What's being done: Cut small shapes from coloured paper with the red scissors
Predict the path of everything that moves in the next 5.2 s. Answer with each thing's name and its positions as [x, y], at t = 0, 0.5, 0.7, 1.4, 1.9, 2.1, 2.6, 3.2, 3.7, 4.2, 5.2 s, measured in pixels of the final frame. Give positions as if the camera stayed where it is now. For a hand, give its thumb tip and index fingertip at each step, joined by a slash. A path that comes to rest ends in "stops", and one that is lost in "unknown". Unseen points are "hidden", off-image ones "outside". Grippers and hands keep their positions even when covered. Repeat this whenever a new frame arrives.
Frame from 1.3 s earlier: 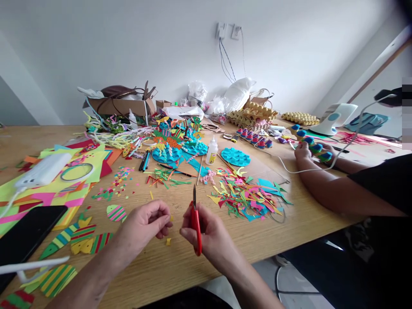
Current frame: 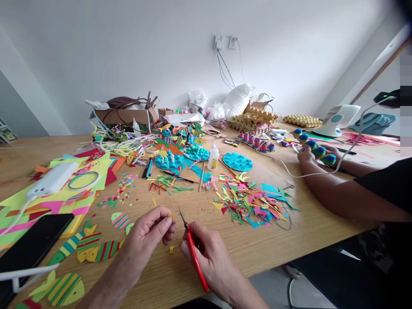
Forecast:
red scissors: [194, 252] [190, 254] [191, 252] [192, 255] [192, 257] [192, 255] [191, 256] [192, 257] [192, 258] [194, 255] [212, 246]
small yellow paper piece: [173, 216] [176, 219] [177, 220] [176, 222] [175, 222] [175, 220] [175, 223] [174, 224] [169, 225] [165, 220] [119, 193]
left hand: [175, 218]/[175, 228] [178, 221]/[177, 232] [180, 222]/[178, 234] [177, 224]/[175, 234] [173, 222]/[173, 233] [173, 221]/[173, 230] [175, 226]/[174, 238] [173, 224]/[171, 234] [170, 221]/[167, 233] [166, 220]/[162, 229] [124, 195]/[122, 197]
right hand: [181, 242]/[191, 250] [180, 243]/[189, 254] [181, 244]/[192, 254] [183, 248]/[197, 258] [181, 250]/[197, 259] [181, 250]/[197, 259] [182, 250]/[195, 260] [181, 252]/[197, 261] [184, 250]/[197, 262] [185, 248]/[196, 259] [202, 238]/[211, 249]

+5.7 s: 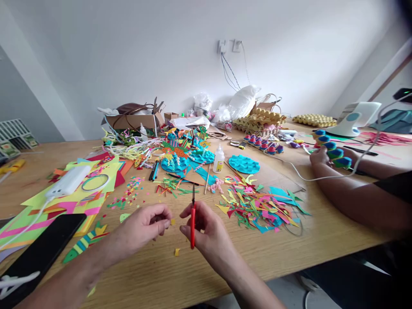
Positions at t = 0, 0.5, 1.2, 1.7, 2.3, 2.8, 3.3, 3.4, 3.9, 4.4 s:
red scissors: [193, 221] [194, 218] [195, 256] [205, 251] [221, 244] [226, 242] [230, 242] [230, 242] [224, 232] [210, 229]
small yellow paper piece: [173, 222] [180, 222] [178, 216] [144, 200] hidden hidden hidden hidden hidden hidden
angular yellow paper scrap: [205, 247] [205, 247] [205, 247] [205, 247] [205, 247] [205, 247] [210, 245] [211, 244] [205, 226] [194, 233]
left hand: [171, 222]/[168, 228] [178, 224]/[180, 230] [178, 215]/[176, 228] [143, 202]/[140, 211] [122, 201]/[124, 195] [170, 236]/[177, 238] unknown
right hand: [183, 230]/[185, 220] [182, 223]/[185, 215] [186, 244]/[194, 255] [192, 236]/[203, 250] [208, 233]/[217, 247] [215, 232]/[223, 248] [218, 230]/[226, 246] [218, 230]/[226, 246] [208, 235]/[214, 228] [194, 232]/[204, 228]

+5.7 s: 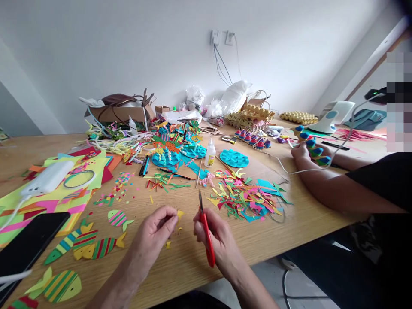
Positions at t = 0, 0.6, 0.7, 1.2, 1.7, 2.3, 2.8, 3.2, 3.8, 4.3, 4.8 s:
red scissors: [207, 233] [196, 253] [196, 253] [197, 253] [197, 252] [199, 224] [197, 224] [193, 225] [196, 253] stops
angular yellow paper scrap: [180, 215] [186, 215] [186, 215] [185, 218] [179, 216] [184, 231] [183, 229] [184, 232] [173, 218] stops
left hand: [179, 218]/[179, 226] [184, 219]/[181, 227] [185, 220]/[182, 228] [181, 219]/[181, 223] [180, 216]/[177, 221] [186, 227]/[180, 235] [183, 223]/[181, 229] [182, 226]/[181, 235] [174, 219]/[175, 227] [177, 221]/[177, 226] [177, 221]/[176, 227]
right hand: [191, 225]/[198, 231] [186, 242]/[196, 252] [186, 242]/[197, 252] [184, 241]/[200, 254] [185, 241]/[201, 255] [186, 228]/[190, 218] [182, 227]/[188, 218] [186, 226]/[185, 223] [183, 241]/[192, 252] [181, 245]/[190, 256] [179, 244]/[192, 259]

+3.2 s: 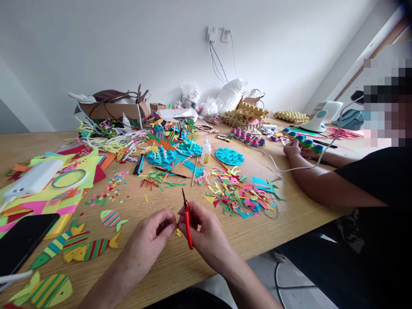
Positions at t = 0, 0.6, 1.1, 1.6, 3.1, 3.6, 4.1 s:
red scissors: [188, 223] [191, 250] [189, 252] stops
angular yellow paper scrap: [178, 230] [168, 217] [170, 219] [170, 219] [171, 224] [168, 221] [168, 219]
left hand: [176, 224]/[176, 234] [168, 218]/[169, 226] [172, 220]/[172, 225] [172, 220]/[171, 225] [172, 220]/[170, 226] [169, 218]/[168, 225] [168, 216]/[169, 222]
right hand: [181, 224]/[180, 221] [178, 240]/[187, 250] [175, 244]/[185, 254] [174, 242]/[187, 257] [173, 242]/[189, 257] stops

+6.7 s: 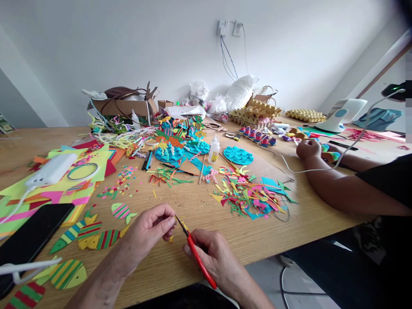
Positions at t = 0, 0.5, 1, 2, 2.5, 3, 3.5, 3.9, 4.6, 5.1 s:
red scissors: [198, 254] [198, 255] [203, 232] [200, 214] [216, 225] [225, 226] [235, 226] [246, 219] [216, 195] [226, 199]
angular yellow paper scrap: [177, 219] [173, 219] [173, 218] [187, 221] hidden hidden hidden hidden hidden hidden
left hand: [178, 219]/[175, 228] [176, 217]/[172, 226] [172, 218]/[169, 226] [185, 218]/[184, 226] [128, 184]/[127, 187] [117, 186]/[119, 185] [156, 281]/[176, 240] [206, 240]/[214, 222] [190, 246]/[199, 253] [198, 213]/[199, 205]
right hand: [183, 244]/[198, 258] [183, 247]/[201, 259] [189, 237]/[198, 236] [186, 221]/[194, 214] [203, 226]/[206, 223] [212, 228]/[213, 227] [227, 220]/[224, 222] [232, 214]/[234, 212] [218, 197]/[215, 192] [215, 203]/[214, 198]

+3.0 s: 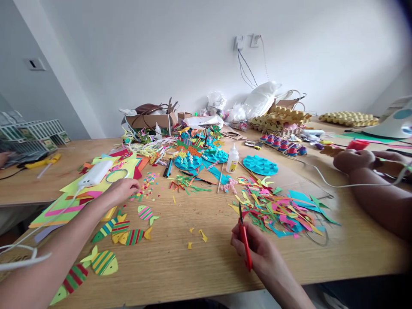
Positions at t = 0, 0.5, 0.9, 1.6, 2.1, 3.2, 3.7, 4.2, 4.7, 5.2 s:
red scissors: [245, 239] [256, 241] [269, 235] [234, 206] [245, 210] [251, 204] [223, 224] [218, 222] [217, 253] [211, 251]
larger pointed yellow paper piece: [236, 209] [236, 209] [236, 209] [231, 209] [228, 210] [176, 216] [195, 219] [200, 220] [195, 205] [199, 205]
left hand: [142, 190]/[144, 189] [175, 285]/[194, 247] [224, 252]/[233, 234] [208, 255]/[217, 264] [216, 222]/[217, 214] [181, 215]/[180, 219] [201, 223]/[194, 228] [205, 224]/[200, 228] [200, 209]/[197, 215] [204, 211]/[203, 215]
right hand: [231, 240]/[232, 239] [247, 232]/[244, 235] [253, 227]/[255, 225] [237, 208]/[234, 203] [234, 213]/[232, 208] [238, 200]/[239, 203] [207, 225]/[212, 220] [206, 227]/[210, 219] [206, 238]/[216, 249] [201, 238]/[208, 246]

